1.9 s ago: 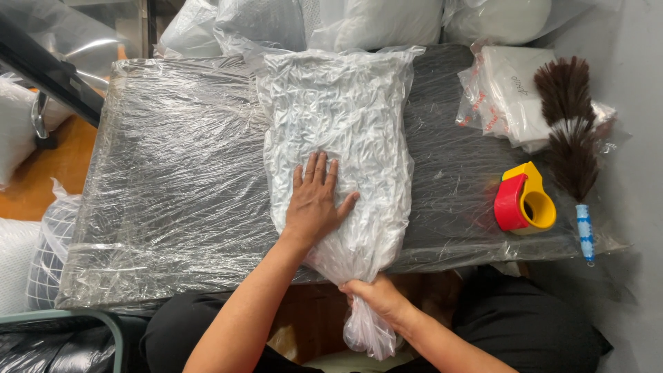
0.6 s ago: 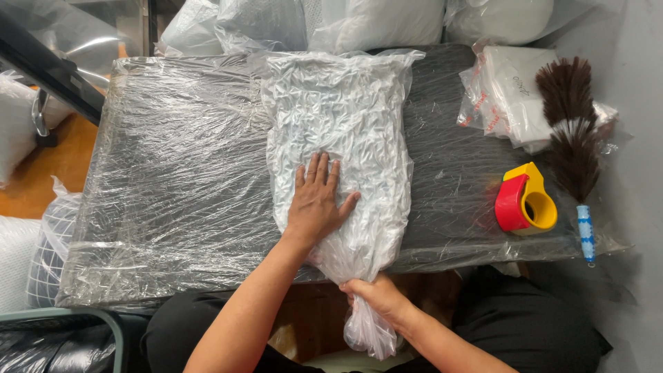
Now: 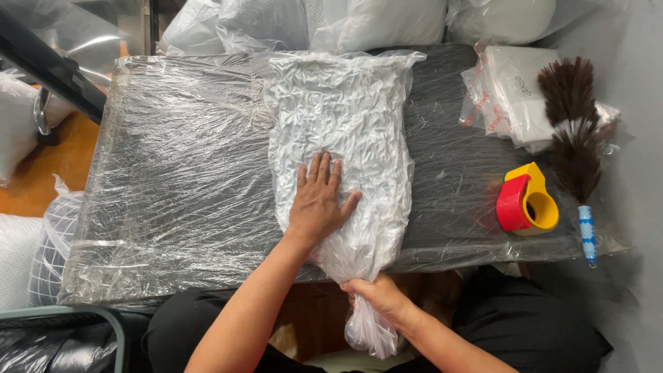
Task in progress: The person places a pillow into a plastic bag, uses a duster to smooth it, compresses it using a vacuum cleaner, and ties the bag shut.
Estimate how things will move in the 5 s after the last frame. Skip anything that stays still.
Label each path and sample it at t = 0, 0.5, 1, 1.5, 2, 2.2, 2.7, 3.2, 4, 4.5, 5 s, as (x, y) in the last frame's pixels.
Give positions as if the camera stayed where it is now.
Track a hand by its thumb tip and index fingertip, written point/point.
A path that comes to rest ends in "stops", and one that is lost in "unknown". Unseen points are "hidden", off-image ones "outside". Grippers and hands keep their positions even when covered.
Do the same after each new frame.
white pillow in clear plastic bag: (342, 166) (343, 167) (346, 170) (345, 172) (348, 176) (352, 171) (348, 179) (347, 181) (343, 175) (349, 163) (342, 160)
left hand: (359, 194)/(334, 162) (360, 194)/(335, 163) (362, 196)/(337, 165) (348, 157)/(328, 139) (363, 110)/(335, 77) (365, 105)/(333, 75) (363, 101)/(359, 75) (391, 99)/(365, 90) (342, 90)/(308, 71) (375, 147)/(340, 117) (386, 222)/(341, 167)
right hand: (349, 286)/(346, 286) (351, 286)/(347, 286) (354, 292)/(350, 294) (351, 294)/(347, 297) (349, 304)/(343, 291) (351, 304)/(344, 288) (350, 307)/(345, 297) (350, 309)/(347, 300) (353, 306)/(348, 298) (353, 294)/(349, 293) (348, 298)/(358, 297)

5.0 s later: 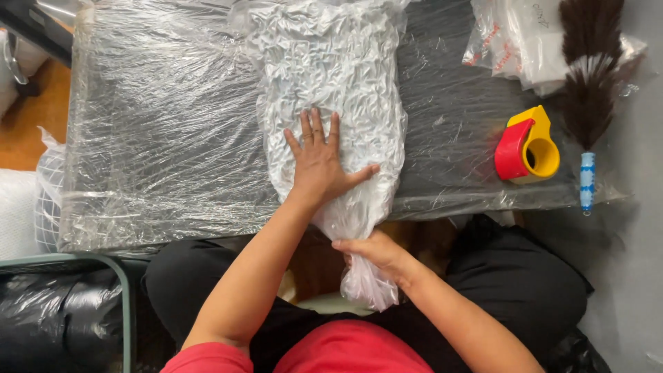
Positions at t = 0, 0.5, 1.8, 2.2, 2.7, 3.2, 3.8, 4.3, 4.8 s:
white pillow in clear plastic bag: (331, 107) (337, 118) (337, 116) (337, 115) (336, 120) (338, 118) (335, 114) (339, 108) (341, 113)
left hand: (376, 171)/(332, 115) (378, 173)/(337, 116) (377, 170)/(336, 113) (378, 170)/(336, 114) (363, 125)/(337, 117) (387, 69)/(350, 24) (391, 65)/(368, 24) (400, 50)/(380, 19) (370, 21)/(359, 2)
right hand: (338, 244)/(348, 244) (343, 244)/(348, 246) (343, 241)/(342, 246) (343, 242)/(341, 245) (342, 242)/(338, 245) (338, 244)/(335, 238) (338, 246)/(334, 240) stops

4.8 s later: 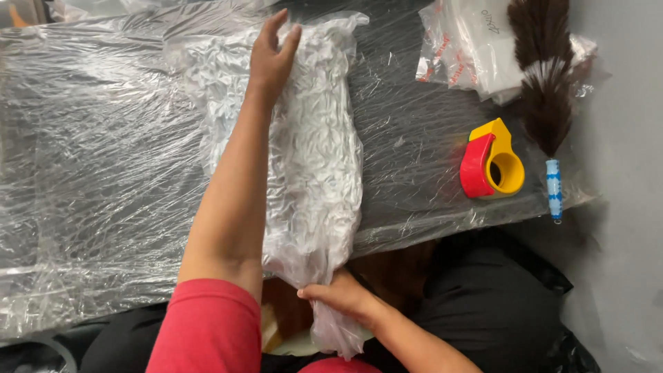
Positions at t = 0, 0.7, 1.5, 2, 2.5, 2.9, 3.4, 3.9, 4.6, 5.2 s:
white pillow in clear plastic bag: (288, 143) (292, 143) (278, 148) (279, 143) (281, 149) (277, 164) (284, 170) (280, 171) (271, 173) (260, 180)
vacuum hose with grey nozzle: hidden hidden hidden (358, 349) (354, 348) (341, 368) outside outside outside (319, 366)
left hand: (303, 40)/(289, 19) (254, 95)/(230, 86) (240, 185)/(244, 190) (255, 236)/(256, 234) (324, 279)/(325, 271) (319, 289)/(318, 273) (274, 331)/(313, 290) (284, 357)/(305, 317) (333, 354)/(307, 313) (329, 355)/(294, 310)
right hand: (307, 294)/(306, 285) (314, 286)/(312, 286) (306, 283)/(316, 284) (301, 273)/(309, 273) (296, 267)/(305, 267) (291, 274)/(298, 287) (292, 272)/(295, 282) (285, 260)/(285, 268) (292, 248)/(285, 256) (285, 249)/(279, 257)

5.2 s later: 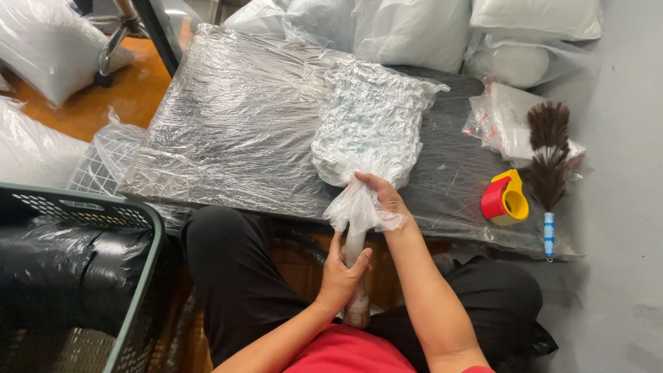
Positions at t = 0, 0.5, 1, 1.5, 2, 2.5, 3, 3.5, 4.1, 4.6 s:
white pillow in clear plastic bag: (370, 124) (364, 120) (376, 105) (385, 123) (387, 128) (383, 126) (386, 125) (381, 119) (371, 149) (371, 145)
vacuum hose with grey nozzle: (355, 264) (353, 255) (349, 238) (335, 233) (325, 258) (375, 241) (387, 239) stops
left hand: (368, 254)/(346, 228) (366, 255)/(340, 227) (361, 262)/(349, 237) (350, 250)/(346, 252) (320, 250)/(336, 262) (368, 226)/(363, 238) (374, 224)/(366, 222) (364, 234)/(360, 236) outside outside
right hand: (361, 177)/(354, 183) (362, 173)/(356, 179) (391, 158)/(393, 164) (406, 206)/(408, 210) (415, 212)/(415, 211) (405, 197)/(409, 202) (407, 197)/(414, 204) (405, 195)/(410, 192) (403, 191)/(411, 187) unknown

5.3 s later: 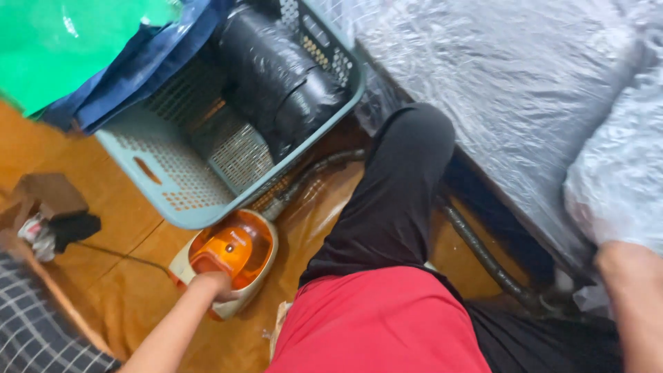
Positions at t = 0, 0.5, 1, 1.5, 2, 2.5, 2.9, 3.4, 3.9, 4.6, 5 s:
white pillow in clear plastic bag: (625, 166) outside outside outside outside outside outside outside outside outside outside
left hand: (237, 296)/(218, 297) (619, 181)/(572, 170) outside/(629, 164) outside (655, 295)/outside outside outside/(608, 159) outside (645, 285)/outside outside (597, 281)/(586, 285)
right hand: (611, 248)/(615, 247) (602, 268)/(597, 274) (618, 272)/(604, 274) (638, 259)/(630, 262) (567, 261)/(567, 271) (566, 273)/(560, 285) (581, 273)/(578, 284) outside (618, 271)/(601, 276) (575, 281)/(585, 285) (573, 280)/(590, 279)

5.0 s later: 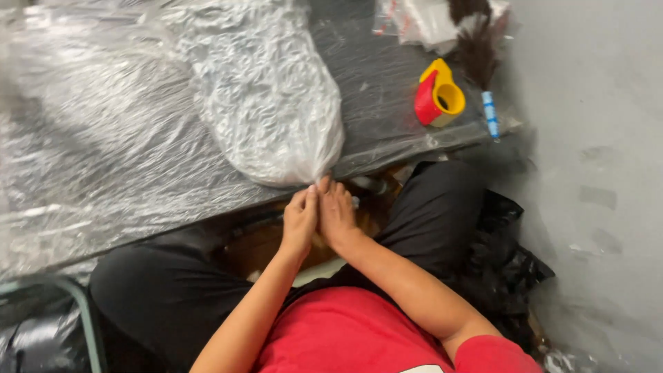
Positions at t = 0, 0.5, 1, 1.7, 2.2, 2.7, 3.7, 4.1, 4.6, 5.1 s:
white pillow in clear plastic bag: (264, 88) (287, 86) (279, 94) (272, 95) (280, 95) (271, 97) (273, 114) stops
strip of clear tape: hidden outside outside outside outside (588, 194) (312, 206) (314, 204) (325, 206) (328, 209)
left hand: (315, 188)/(323, 189) (332, 191)/(332, 191) (323, 198)/(325, 196) (313, 194)/(318, 192) (311, 198)/(317, 196) (306, 195)/(312, 196) (312, 202)/(325, 206) (305, 201)/(322, 211) (303, 201)/(316, 212) (300, 200)/(312, 210)
right hand: (320, 192)/(325, 179) (313, 223)/(328, 189) (319, 228)/(320, 213) outside outside outside (315, 207)/(314, 202) (312, 206)/(313, 188) (352, 182)/(351, 183) (377, 178)/(372, 166)

